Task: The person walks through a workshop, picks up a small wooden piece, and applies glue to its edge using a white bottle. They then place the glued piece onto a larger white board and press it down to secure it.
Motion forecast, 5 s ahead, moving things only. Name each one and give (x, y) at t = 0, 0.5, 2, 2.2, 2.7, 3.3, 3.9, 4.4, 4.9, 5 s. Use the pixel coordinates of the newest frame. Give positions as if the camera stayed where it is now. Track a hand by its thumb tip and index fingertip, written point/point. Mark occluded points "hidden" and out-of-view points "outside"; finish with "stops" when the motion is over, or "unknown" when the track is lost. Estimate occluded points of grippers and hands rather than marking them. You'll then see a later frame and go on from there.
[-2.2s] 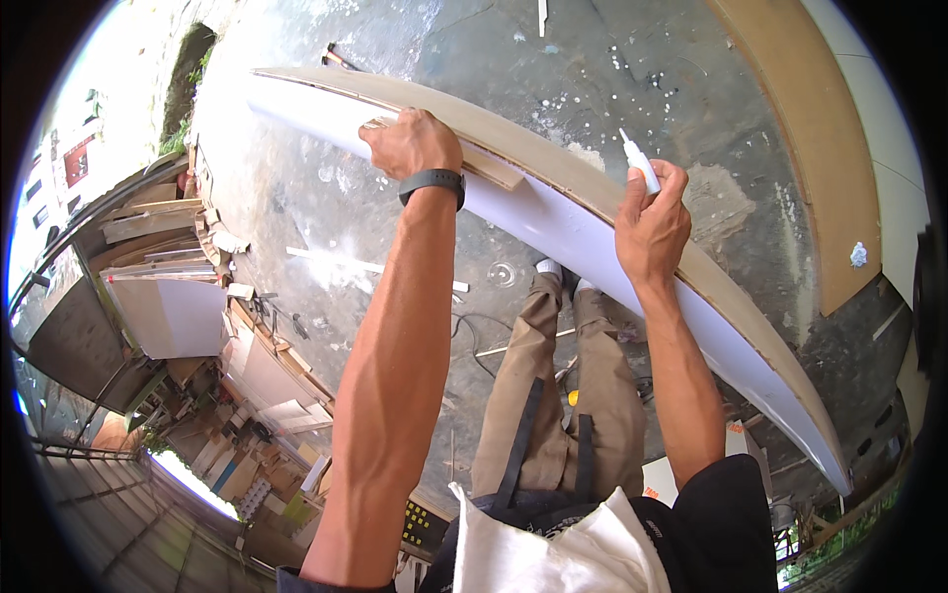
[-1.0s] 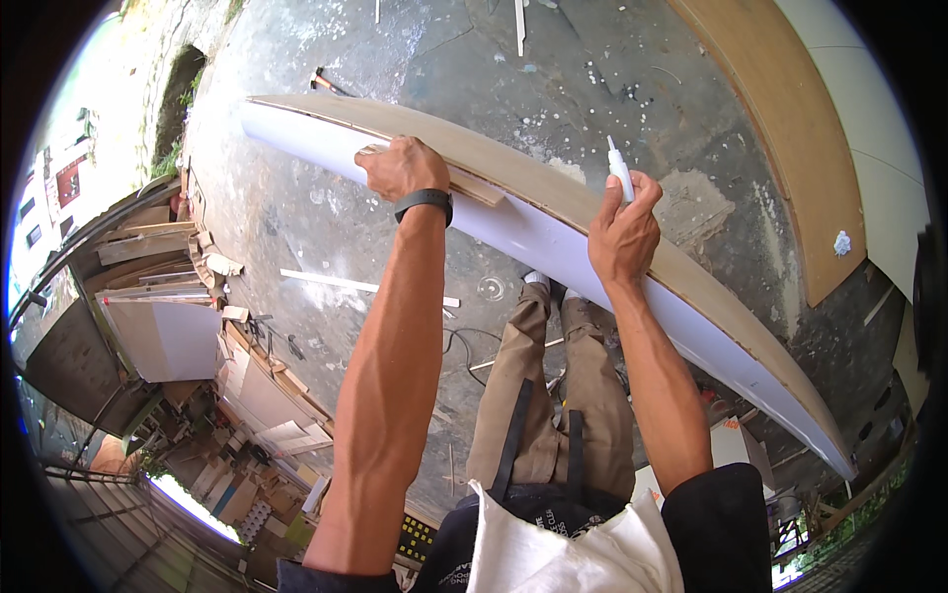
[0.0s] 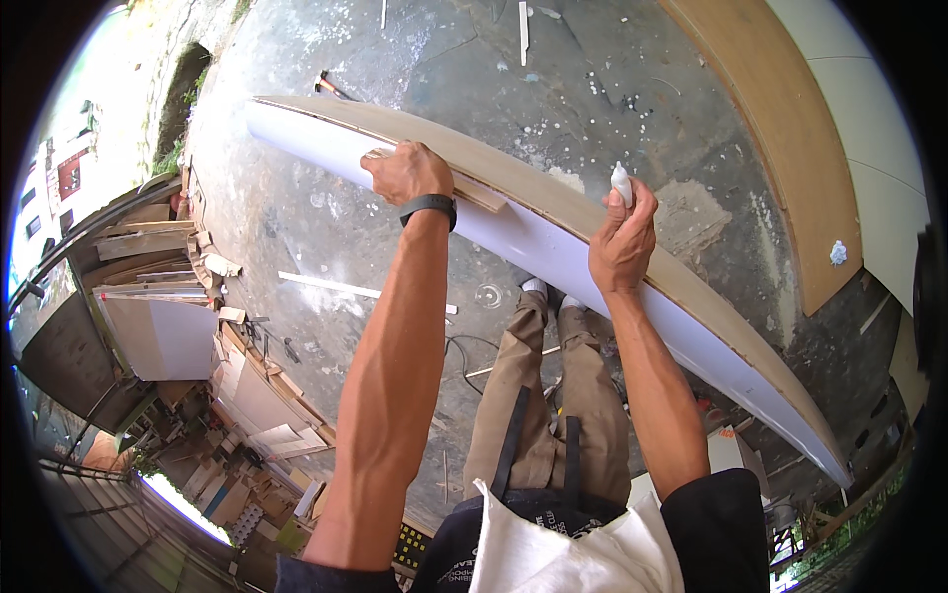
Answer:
small flat wooden piece: (450, 181) (451, 181) (440, 187) (425, 170) (367, 207) (390, 185) (388, 162) stops
small white glue bottle: (622, 187) (623, 182) (616, 183) (617, 183) (617, 184) (646, 187) (653, 192) (649, 191) stops
left hand: (404, 144)/(378, 156) (406, 143)/(376, 154) (393, 158)/(378, 148) (383, 152)/(386, 144) (330, 187)/(328, 183) (348, 163)/(342, 158) (343, 138)/(335, 138) (336, 134)/(328, 139) (344, 134)/(329, 140) (345, 133)/(330, 140)
right hand: (613, 193)/(627, 180) (614, 194)/(629, 181) (607, 193)/(623, 181) (608, 193)/(624, 181) (609, 194)/(625, 182) (634, 192)/(652, 185) (640, 197)/(659, 192) (637, 196)/(656, 193) (635, 196)/(653, 188) (636, 192)/(653, 180)

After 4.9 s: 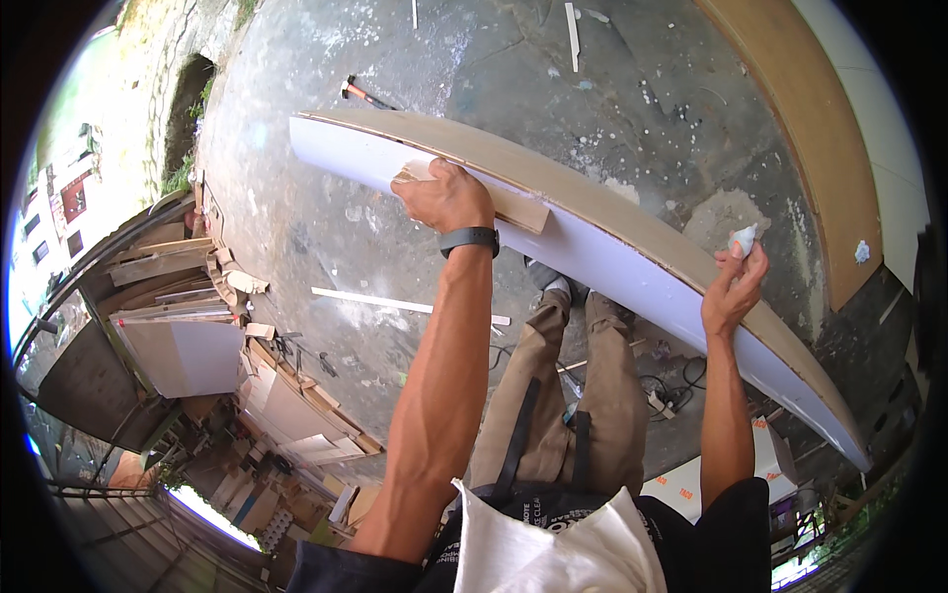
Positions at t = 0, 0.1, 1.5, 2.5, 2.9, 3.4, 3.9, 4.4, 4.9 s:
small white glue bottle: (744, 242) (746, 238) (538, 160) (552, 167) (538, 165) (547, 157) (515, 151) (530, 159) (555, 167)
right hand: (735, 247)/(748, 238) (739, 245)/(750, 232) (522, 195)/(532, 180) (544, 192)/(529, 185) (518, 190)/(515, 183) (515, 192)/(514, 173) (484, 175)/(497, 167) (508, 183)/(507, 168) (530, 198)/(525, 179)

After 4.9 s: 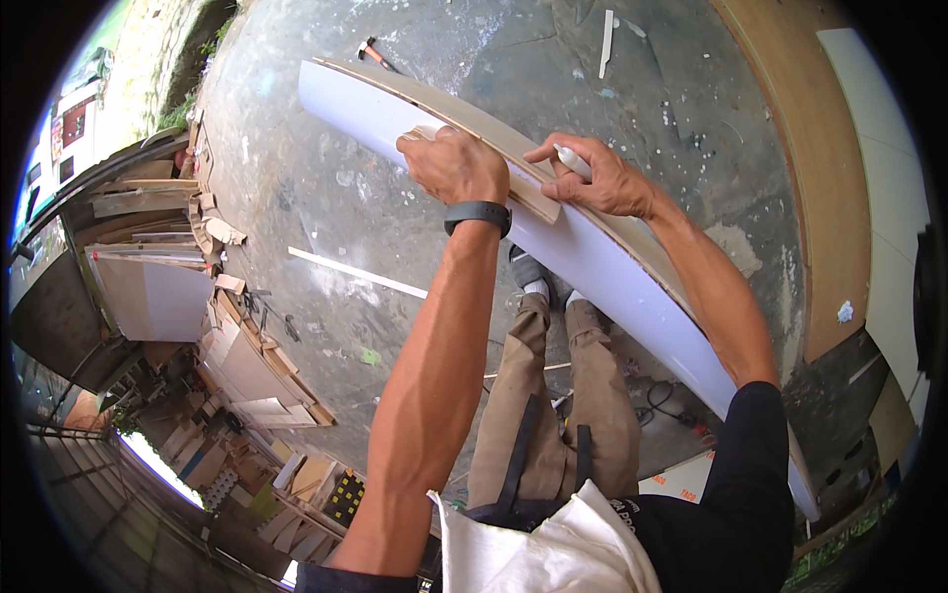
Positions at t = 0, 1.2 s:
small white glue bottle: (573, 163) (598, 187)
right hand: (541, 190)/(538, 170) (568, 215)/(555, 183)

